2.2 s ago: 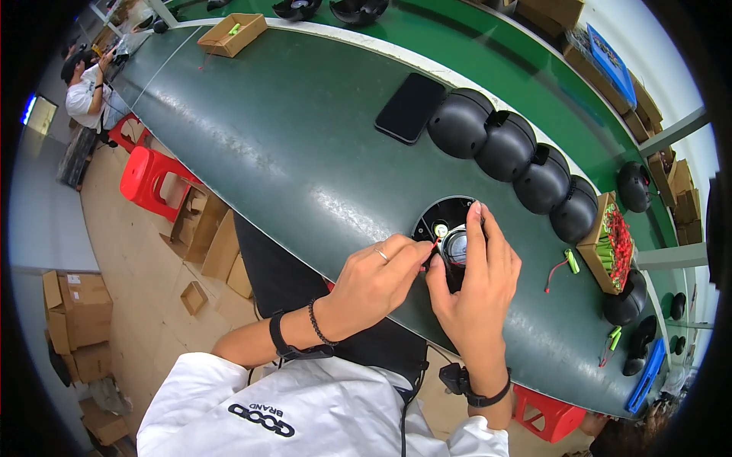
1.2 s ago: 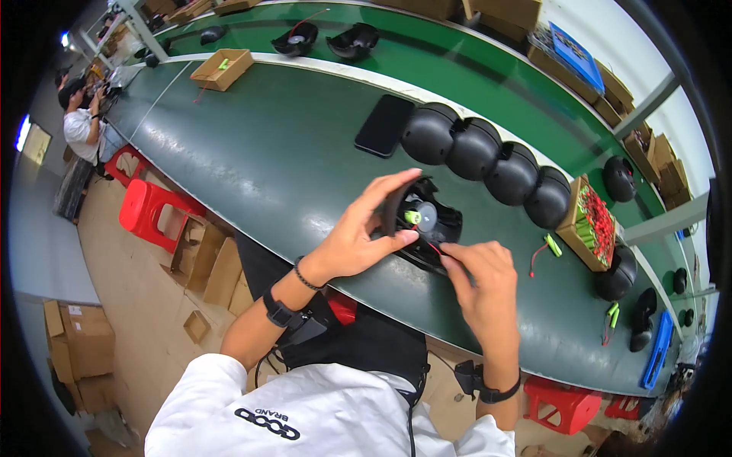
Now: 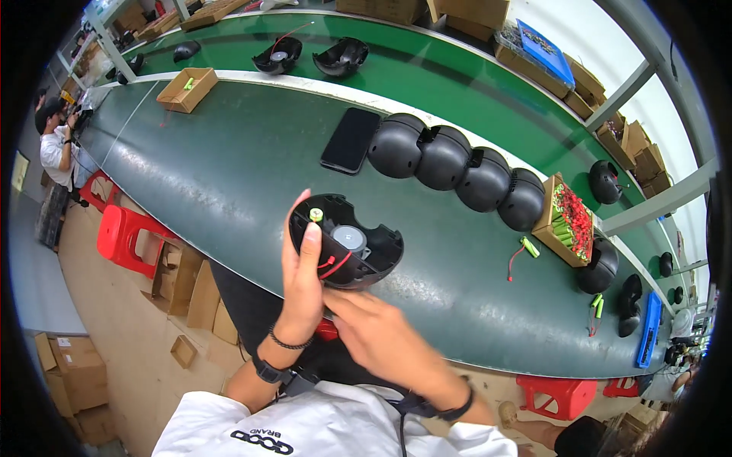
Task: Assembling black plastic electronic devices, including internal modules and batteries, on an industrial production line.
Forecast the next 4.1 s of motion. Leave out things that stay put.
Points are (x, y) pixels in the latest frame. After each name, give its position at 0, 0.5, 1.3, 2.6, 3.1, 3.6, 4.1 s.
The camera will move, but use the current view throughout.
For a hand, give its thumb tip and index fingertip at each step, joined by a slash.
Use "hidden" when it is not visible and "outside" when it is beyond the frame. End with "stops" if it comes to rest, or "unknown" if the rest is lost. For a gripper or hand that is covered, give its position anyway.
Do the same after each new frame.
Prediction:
black shell half with speaker and red wires: (344, 242) (334, 240) (386, 263) (452, 141) (511, 103) (530, 134) (530, 134)
black dome cover half: (397, 145) (380, 145) (412, 280) (481, 135) (520, 105) (539, 130) (539, 130)
black shell half with speaker and red wires: (278, 56) (278, 56) (278, 56) (278, 56) (341, 67) (394, 252) (423, 264)
green battery with red lead: (530, 247) (530, 247) (530, 247) (530, 247) (530, 247) (534, 250) (495, 277)
left hand: (309, 223)/(312, 194) (335, 213)/(337, 185) (394, 246)/(411, 222) (388, 119)/(382, 102) (342, 84)/(312, 59) (397, 323)/(341, 244) (438, 311)/(393, 215)
right hand: (348, 315)/(338, 289) (411, 170)/(374, 123) (412, 232)/(416, 231) (442, 185)/(504, 107) (499, 106)/(548, 86) (536, 255)/(540, 241) (475, 289)/(495, 248)

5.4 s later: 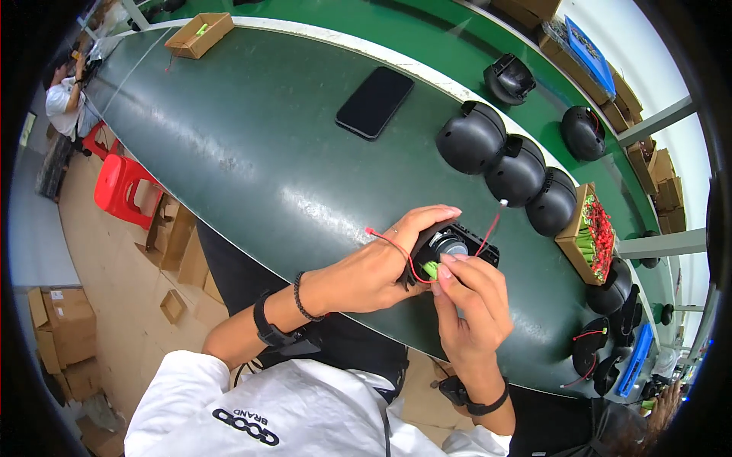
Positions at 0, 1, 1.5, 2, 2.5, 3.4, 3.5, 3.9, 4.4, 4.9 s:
black shell half with speaker and red wires: (453, 251) (442, 257) (431, 260) (427, 255) (431, 251) (447, 235) (443, 234) (434, 216) (394, 218) (384, 202)
green battery with red lead: (433, 270) (420, 275) (410, 255) (410, 254) (418, 243) (430, 228) (424, 233) (403, 217) (382, 169) (392, 165)
black dome cover half: (509, 79) (509, 79) (509, 79) (509, 79) (509, 79) (509, 79) (509, 79) (509, 79) (509, 79) (592, 128)
left hand: (431, 285)/(451, 206) (420, 288)/(444, 214) (382, 270)/(415, 225) (398, 277)/(395, 265) (397, 269)/(403, 262) (428, 252)/(437, 180) (423, 254)/(426, 179) (423, 240)/(377, 169) (377, 178)/(385, 147) (393, 169)/(406, 150)
right hand: (434, 278)/(441, 269) (415, 290)/(419, 275) (418, 280)/(442, 233) (415, 273)/(457, 226) (417, 267)/(461, 213) (468, 278)/(473, 275) (463, 277)/(467, 276) (425, 271)/(433, 271) (441, 294)/(438, 279) (579, 143)/(594, 145)

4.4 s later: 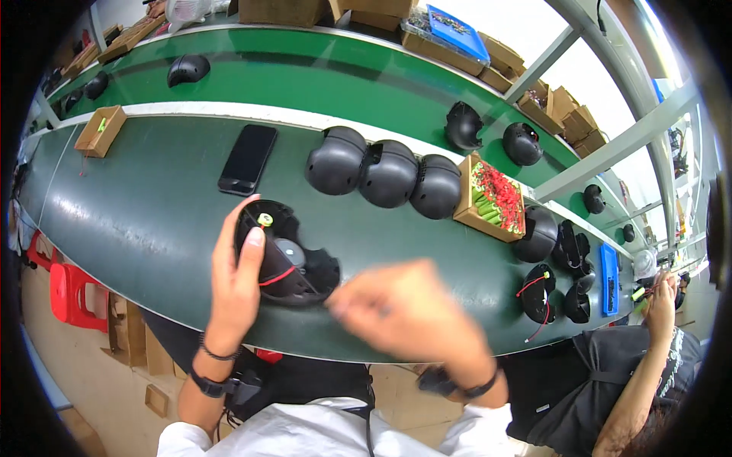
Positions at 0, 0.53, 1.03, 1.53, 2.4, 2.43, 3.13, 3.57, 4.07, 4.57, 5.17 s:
black shell half with speaker and red wires: (285, 258) (266, 246) (317, 289) (326, 299) (322, 296) (323, 293) (297, 274) (307, 310) (332, 294) (404, 97) (409, 101)
green battery with red lead: (265, 219) (280, 211) (342, 256) hidden hidden hidden hidden hidden hidden hidden hidden
black dome cover half: (463, 126) (468, 103) (381, 287) (361, 290) (363, 282) (364, 281) (337, 296) (342, 285) (355, 269) (411, 84) (420, 93)
black curved shell with vent slots: (188, 70) (188, 70) (188, 70) (188, 70) (188, 70) (188, 70) (188, 70) (188, 70) (188, 70) (268, 67) (224, 93)
left hand: (256, 230)/(259, 200) (273, 216)/(282, 194) (331, 262)/(346, 227) (339, 268)/(352, 236) (340, 269)/(354, 239) (336, 265)/(350, 236) (279, 244)/(313, 223) (290, 255)/(322, 247) (299, 239)/(342, 220) (271, 89)/(253, 55) (233, 104)/(215, 78)
right hand: (347, 310)/(340, 298) (455, 122)/(473, 117) (404, 252)/(395, 239) (370, 239)/(363, 240) (379, 233)/(375, 236) (387, 230)/(381, 233) (311, 339)/(374, 241) (304, 351)/(376, 257) (329, 341)/(387, 236) (391, 99)/(425, 84) (406, 116)/(454, 86)

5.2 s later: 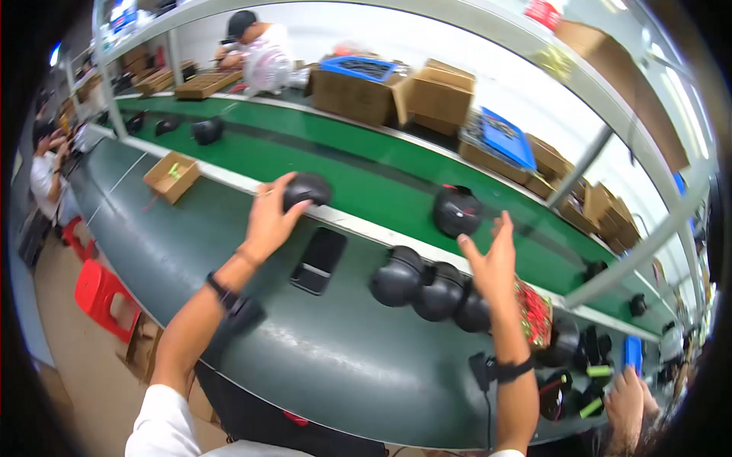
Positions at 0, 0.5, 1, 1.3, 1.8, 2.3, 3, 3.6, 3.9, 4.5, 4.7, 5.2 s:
black curved shell with vent slots: (307, 192) (300, 228) (305, 240) stops
black shell half with speaker and red wires: (555, 395) (555, 395) (555, 395) (555, 395) (470, 402) (396, 403) (390, 385) (384, 371) (358, 356) (356, 371) (363, 374) (373, 391)
black dome cover half: (593, 407) (593, 407) (593, 407) (593, 407) (593, 407) (593, 407) (593, 407) (593, 407) (593, 407) (595, 408) (592, 394) (411, 396)
left hand: (312, 203)/(299, 173) (295, 231)/(276, 202) (278, 221)/(267, 196) (282, 227)/(280, 205) (418, 411)/(439, 357) (382, 403)/(395, 356) (385, 387)/(390, 343) (381, 383)/(359, 347) (339, 339)/(345, 312) (361, 355)/(369, 331) (380, 362)/(394, 340) (392, 372)/(408, 347)
right hand: (463, 243)/(506, 215) (387, 379)/(392, 355) (490, 357)/(498, 351) (550, 404)/(590, 409) (439, 427)/(502, 397) (383, 411)/(416, 360) (414, 407)/(415, 403) (378, 410)/(384, 410) (334, 418)/(340, 403) (602, 403)/(600, 413) (601, 399)/(611, 398) (412, 364)/(422, 354)

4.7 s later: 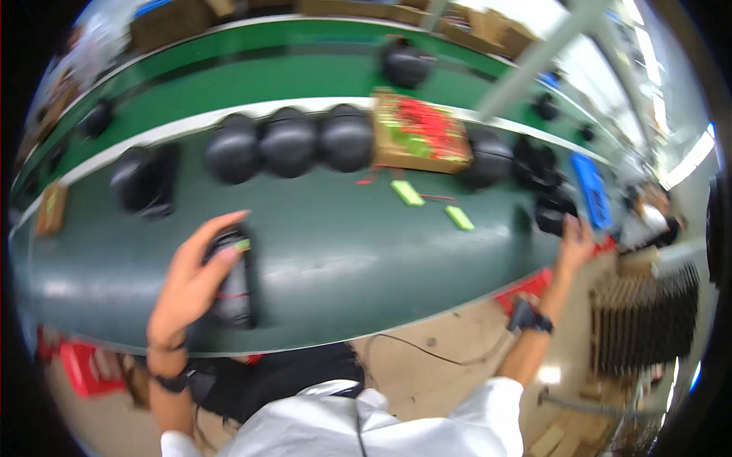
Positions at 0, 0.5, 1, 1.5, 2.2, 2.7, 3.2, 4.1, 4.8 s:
black shell half with speaker and red wires: (229, 276) (236, 290) (233, 283) (228, 276) (225, 273) (224, 277) (220, 274) (227, 286) (237, 290)
black dome cover half: (555, 214) (291, 279) (286, 280) (285, 276) (286, 282) (288, 286) (282, 278) (284, 277) (285, 270)
left hand: (234, 252)/(243, 219) (252, 257)/(261, 220) (252, 263)/(260, 226) (249, 267)/(257, 226) (250, 272)/(257, 229) (240, 272)/(260, 227) (223, 231)/(271, 228) (213, 225)/(262, 216) (236, 252)/(240, 216)
right hand: (569, 217)/(580, 216) (270, 238)/(280, 221) (275, 223)/(278, 229) (300, 213)/(293, 230) (272, 247)/(271, 228) (280, 248)/(276, 237) (278, 246)/(275, 231) (258, 261)/(267, 224) (257, 258)/(272, 226)

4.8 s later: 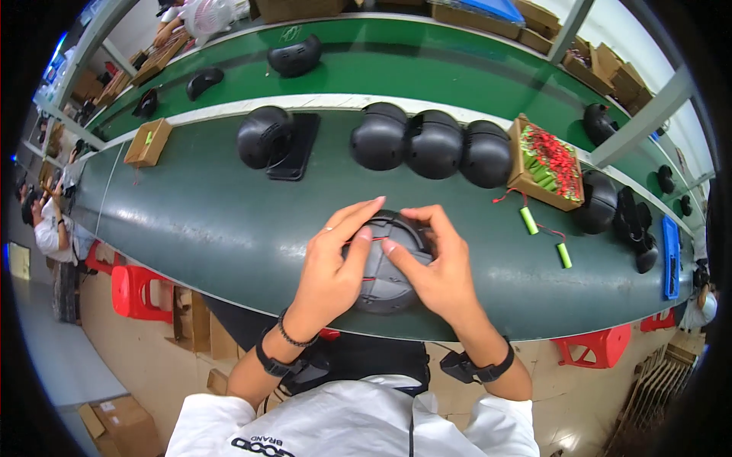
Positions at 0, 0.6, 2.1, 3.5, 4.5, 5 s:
black shell half with speaker and red wires: (368, 268) (359, 254) (364, 266) (357, 232) (451, 60) (486, 71)
black dome cover half: (407, 260) (611, 279) (617, 278) stops
black dome cover half: (433, 144) (433, 144) (407, 261) (397, 236) (464, 53) (495, 67)
black shell half with speaker and red wires: (295, 55) (295, 55) (295, 55) (295, 55) (387, 51) (408, 63)
left hand: (370, 234)/(380, 202) (361, 232)/(369, 206) (363, 239)/(377, 208) (334, 204)/(367, 199) (390, 53)/(354, 60) (402, 63)/(372, 34)
right hand: (387, 244)/(406, 218) (615, 252)/(629, 236) (380, 323)/(413, 216) (353, 276)/(445, 190) (451, 88)/(488, 49) (515, 94)/(528, 71)

